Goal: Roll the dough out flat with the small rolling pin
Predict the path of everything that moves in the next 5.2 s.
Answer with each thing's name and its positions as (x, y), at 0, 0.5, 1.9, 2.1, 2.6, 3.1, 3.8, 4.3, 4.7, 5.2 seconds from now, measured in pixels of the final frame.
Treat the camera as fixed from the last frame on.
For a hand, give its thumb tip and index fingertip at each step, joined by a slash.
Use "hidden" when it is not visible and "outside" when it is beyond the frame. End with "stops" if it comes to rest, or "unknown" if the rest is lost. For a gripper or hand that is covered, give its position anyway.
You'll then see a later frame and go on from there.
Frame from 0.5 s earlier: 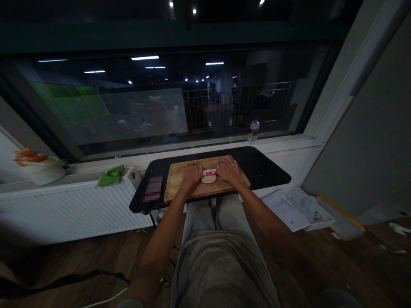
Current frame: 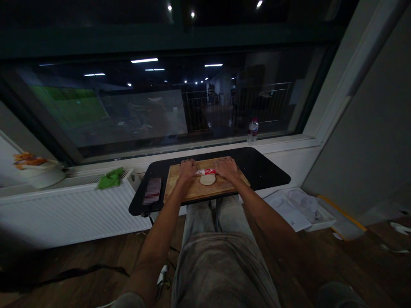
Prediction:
small rolling pin with red and white label: (207, 171) (208, 172) (209, 181) (209, 181) (209, 178) (207, 174) (207, 174) (208, 176) (208, 180) (208, 182)
left hand: (193, 166)/(195, 165) (198, 174)/(197, 172) (195, 178)/(196, 180) (195, 179)/(196, 181) (197, 173)/(196, 172) unknown
right hand: (216, 163)/(218, 165) (218, 165)/(219, 167) (221, 179)/(221, 173) (221, 181)/(221, 173) (220, 173)/(219, 169) (218, 164)/(219, 167) (219, 166)/(221, 170) (220, 170)/(220, 172) (222, 176)/(219, 173) (223, 180)/(221, 174)

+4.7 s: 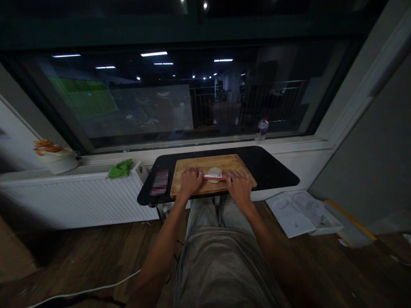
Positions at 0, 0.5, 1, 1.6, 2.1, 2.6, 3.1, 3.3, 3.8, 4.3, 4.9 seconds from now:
small rolling pin with red and white label: (214, 176) (214, 178) (214, 177) (214, 173) (213, 170) (213, 167) (213, 167) (212, 167) (212, 169) (210, 172) (210, 176)
left hand: (200, 171)/(200, 174) (200, 173)/(201, 174) (201, 173)/(201, 170) (203, 167)/(201, 167) (202, 166)/(200, 167) (203, 167)/(200, 164) (201, 163)/(199, 163) (202, 166)/(201, 163) (200, 169)/(202, 164) (199, 171)/(200, 168) (197, 171)/(199, 170)
right hand: (228, 173)/(226, 170) (229, 178)/(227, 172) (227, 170)/(227, 167) (225, 163)/(224, 162) (220, 158)/(221, 158) unknown

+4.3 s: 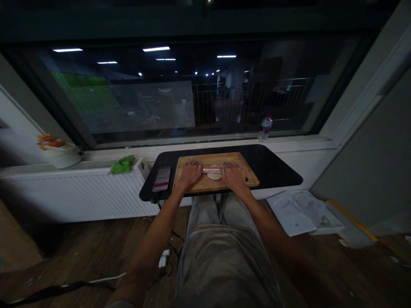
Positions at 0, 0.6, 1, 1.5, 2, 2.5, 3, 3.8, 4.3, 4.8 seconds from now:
left hand: (201, 168)/(202, 165) (199, 169)/(201, 168) (199, 169)/(200, 165) (201, 166)/(202, 163) (202, 163)/(203, 160) (204, 164)/(204, 157) (204, 163)/(203, 158) (203, 163)/(203, 160) (202, 163)/(200, 161) (200, 168)/(200, 167)
right hand: (221, 165)/(223, 165) (222, 174)/(221, 167) (224, 181)/(222, 172) (225, 173)/(225, 167) (225, 166)/(226, 167) (225, 161)/(225, 162) (221, 161)/(223, 160) (222, 158)/(225, 157) (224, 159)/(226, 162) (223, 162)/(226, 166)

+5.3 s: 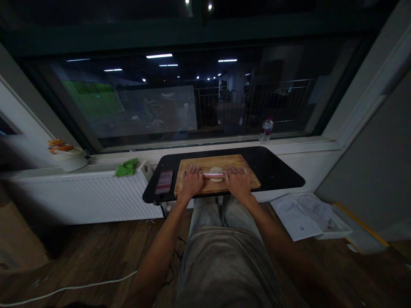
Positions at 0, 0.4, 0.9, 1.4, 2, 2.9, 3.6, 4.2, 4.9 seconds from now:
small rolling pin with red and white label: (214, 175) (212, 170) (220, 154) (218, 157) (216, 166) (218, 169) (216, 169) (216, 169) (217, 173)
left hand: (200, 172)/(200, 168) (193, 168)/(191, 160) (225, 178)/(216, 168) (222, 180)/(217, 165) (203, 164)/(205, 161) (210, 171)/(205, 170) (205, 167)/(206, 162) (206, 168)/(206, 163) unknown
right hand: (224, 171)/(226, 170) (226, 172)/(224, 168) (231, 161)/(229, 157) (228, 165)/(227, 160) (225, 166)/(225, 165) (227, 166)/(226, 167) (224, 164)/(220, 158) (226, 164)/(227, 156) (228, 166)/(228, 163)

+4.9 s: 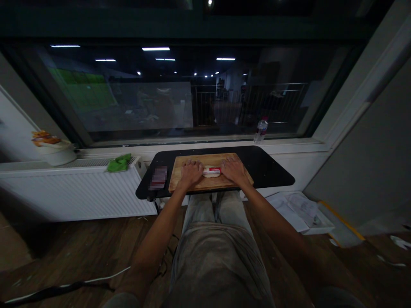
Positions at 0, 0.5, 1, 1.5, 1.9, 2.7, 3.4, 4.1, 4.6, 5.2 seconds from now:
right hand: (223, 164)/(223, 161) (223, 165)/(224, 167) (223, 166)/(223, 168) (223, 167)/(223, 168) (223, 169)/(222, 167) (223, 171)/(223, 168) (222, 169)/(222, 164) (220, 160)/(221, 161) (220, 158)/(220, 159) (219, 152)/(221, 155)

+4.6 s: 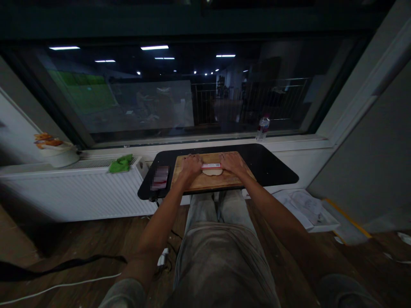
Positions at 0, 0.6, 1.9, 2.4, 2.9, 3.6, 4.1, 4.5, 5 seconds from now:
right hand: (221, 156)/(221, 158) (221, 150)/(223, 154) (221, 160)/(222, 161) (221, 161)/(222, 162) (220, 161)/(222, 161) (217, 157)/(216, 158) (221, 162)/(219, 161) (224, 163)/(226, 165) (223, 163)/(226, 165)

